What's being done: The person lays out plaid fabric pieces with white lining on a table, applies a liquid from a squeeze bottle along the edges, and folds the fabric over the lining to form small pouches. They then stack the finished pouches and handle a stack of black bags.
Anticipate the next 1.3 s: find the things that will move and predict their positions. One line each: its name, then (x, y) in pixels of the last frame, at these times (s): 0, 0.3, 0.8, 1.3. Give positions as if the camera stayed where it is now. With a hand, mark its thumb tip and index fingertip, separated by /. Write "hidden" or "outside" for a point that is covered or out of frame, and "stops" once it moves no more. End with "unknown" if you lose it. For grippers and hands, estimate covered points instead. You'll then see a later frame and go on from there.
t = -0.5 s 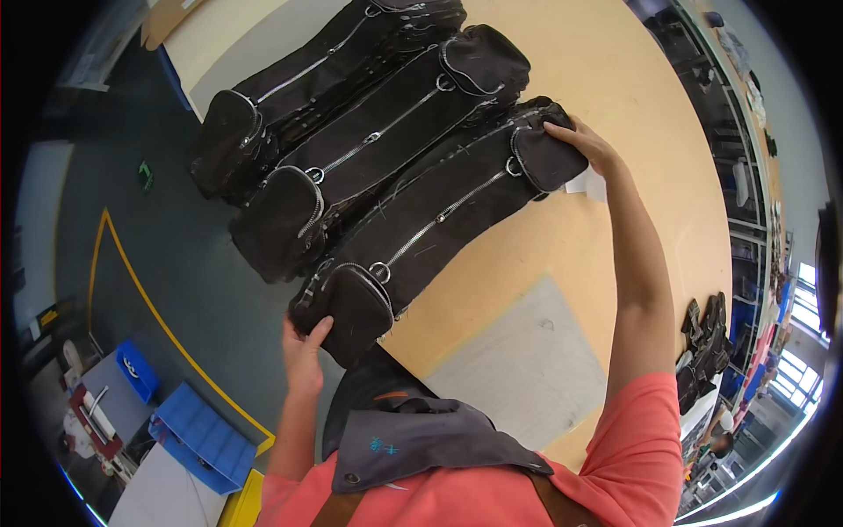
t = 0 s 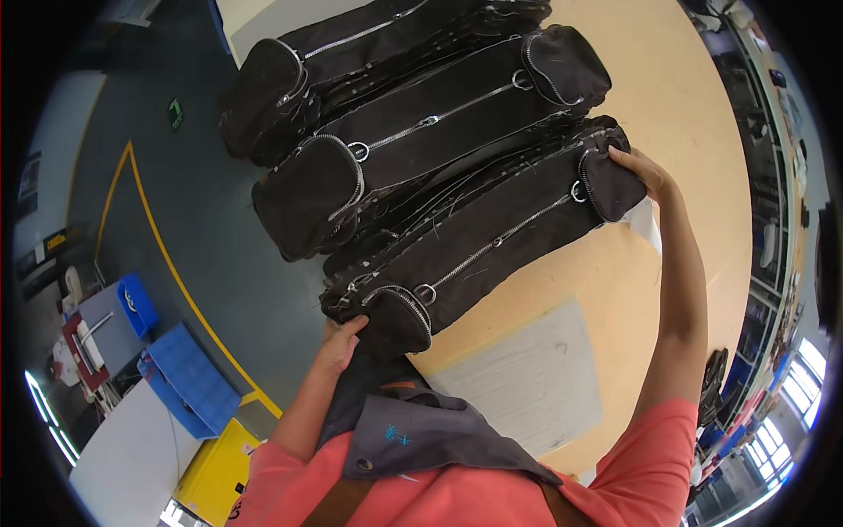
stack of black zippered bags: (491, 237) (501, 237) (494, 234) (476, 249)
right hand: (611, 148)/(606, 154) (615, 148)/(606, 150) (618, 149)/(609, 149) (628, 242)/(645, 209)

